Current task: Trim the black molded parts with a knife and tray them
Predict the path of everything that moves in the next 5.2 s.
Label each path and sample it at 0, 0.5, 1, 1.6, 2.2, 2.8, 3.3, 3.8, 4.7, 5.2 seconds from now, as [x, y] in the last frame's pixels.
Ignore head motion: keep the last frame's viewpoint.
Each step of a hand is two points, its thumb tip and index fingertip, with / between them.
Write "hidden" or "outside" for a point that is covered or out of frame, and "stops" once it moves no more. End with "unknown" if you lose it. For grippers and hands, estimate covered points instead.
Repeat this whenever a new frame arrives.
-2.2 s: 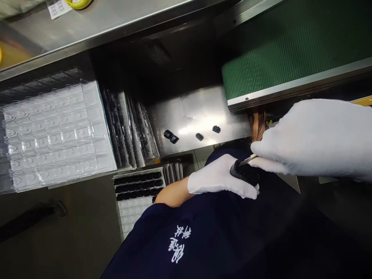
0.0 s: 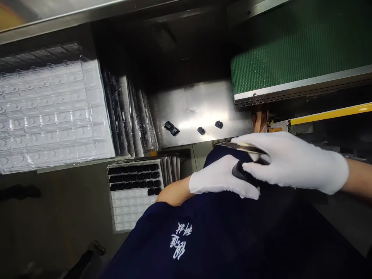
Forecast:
trimming knife with cream handle: [244, 149] [236, 152] [229, 153] [249, 142] [240, 157] hidden hidden [285, 128] [233, 125] [233, 120]
black molded part: [245, 174] [239, 171] [233, 171] [220, 168] [221, 168] [221, 167] [224, 169] [218, 173] [212, 140] [241, 141]
left hand: [264, 202]/[262, 189] [253, 198]/[254, 188] [247, 198]/[249, 186] [228, 194]/[235, 190] [230, 197]/[233, 190] [230, 195]/[233, 187] [234, 201]/[235, 190] [234, 193]/[238, 171] [220, 144]/[219, 139] [245, 150]/[251, 140]
right hand: [243, 162]/[234, 155] [238, 160]/[214, 148] [228, 165]/[207, 156] [233, 142]/[231, 147] [233, 157]/[260, 149] unknown

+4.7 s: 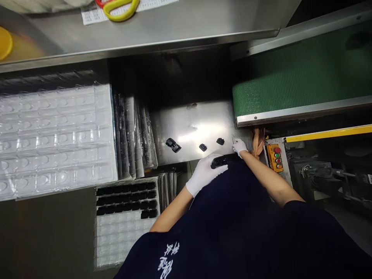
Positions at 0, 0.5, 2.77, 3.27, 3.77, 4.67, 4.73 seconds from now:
trimming knife with cream handle: [234, 143] [234, 138] [234, 138] [234, 138] [236, 143] [247, 169] [246, 171]
black molded part: [220, 162] [248, 162] hidden hidden hidden hidden hidden
black molded part: hidden hidden [289, 158] [228, 160] [202, 167] [222, 182] [224, 183]
left hand: [230, 167]/[226, 160] [252, 171]/[257, 161] [302, 172]/[295, 165] [245, 167]/[242, 156] [213, 177]/[222, 165] [235, 203]/[239, 189] [236, 203]/[240, 190]
right hand: [227, 143]/[228, 143] [252, 152]/[240, 158] unknown

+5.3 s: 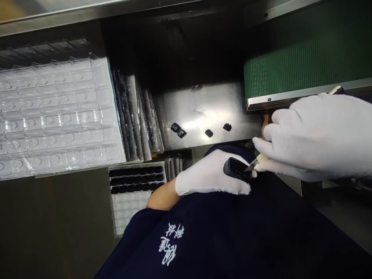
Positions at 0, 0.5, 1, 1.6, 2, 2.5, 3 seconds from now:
trimming knife with cream handle: [261, 158] [260, 158] [259, 154] [250, 139] [244, 134] [240, 130] [237, 127]
black molded part: [238, 170] [238, 170] [235, 168] [229, 171] [211, 154] [237, 142] [334, 152]
left hand: [253, 193]/[255, 179] [254, 195]/[256, 180] [253, 193]/[255, 178] [245, 183]/[250, 171] [224, 163]/[227, 147] [242, 139]/[243, 139] [308, 146]/[309, 157]
right hand: [266, 156]/[294, 150] [261, 160]/[296, 152] [256, 156]/[289, 147] [231, 144]/[231, 143] unknown

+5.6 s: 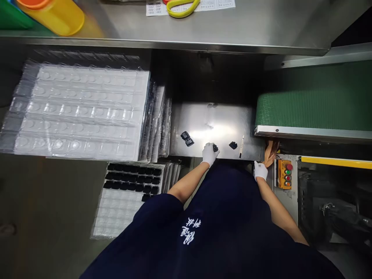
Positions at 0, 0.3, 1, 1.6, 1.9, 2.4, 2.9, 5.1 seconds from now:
black molded part: hidden [215, 150] [285, 206] [236, 161] [233, 163] [230, 164] [219, 158] [210, 142]
black tool with long thin nozzle: hidden [254, 166] [281, 178] [257, 182] [254, 179] [255, 177] [253, 178] [259, 174]

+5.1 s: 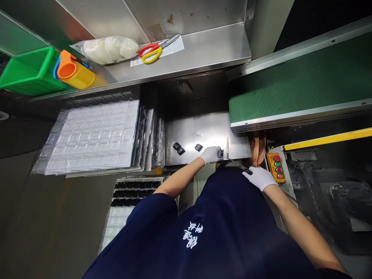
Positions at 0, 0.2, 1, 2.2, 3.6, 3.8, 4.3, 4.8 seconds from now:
black molded part: hidden [220, 157] [215, 157] [201, 154] [183, 147] [180, 150] [180, 145] [185, 149]
black tool with long thin nozzle: [241, 167] [239, 166] [238, 168] [251, 166] hidden hidden hidden hidden
right hand: [243, 171]/[248, 175] [242, 171]/[247, 174] [240, 174]/[246, 177] [245, 162]/[245, 162] [188, 146]/[191, 156] [181, 149]/[190, 154] [188, 139]/[195, 155] [179, 161]/[194, 156]

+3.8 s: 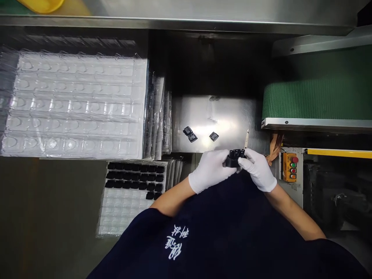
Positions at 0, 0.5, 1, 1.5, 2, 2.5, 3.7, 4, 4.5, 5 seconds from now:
black molded part: [234, 158] [240, 154] [245, 159] [248, 164] [245, 162] [252, 163] [253, 183] [258, 184] [246, 178] [243, 176]
left hand: [237, 166]/[232, 169] [242, 164]/[238, 163] [246, 170]/[243, 167] [261, 174]/[248, 180] [252, 171]/[244, 178] [255, 175]/[249, 174] [245, 179]/[245, 181] [247, 179]/[243, 179] [250, 167]/[233, 177] [245, 162]/[231, 174]
right hand: [237, 158]/[234, 159] [253, 147]/[247, 164] [235, 174]/[243, 164] [261, 165]/[257, 178] [246, 184]/[256, 186] [252, 177]/[247, 169] [247, 191]/[249, 177] [248, 189]/[250, 175] [254, 174]/[243, 171] [250, 171]/[249, 162]

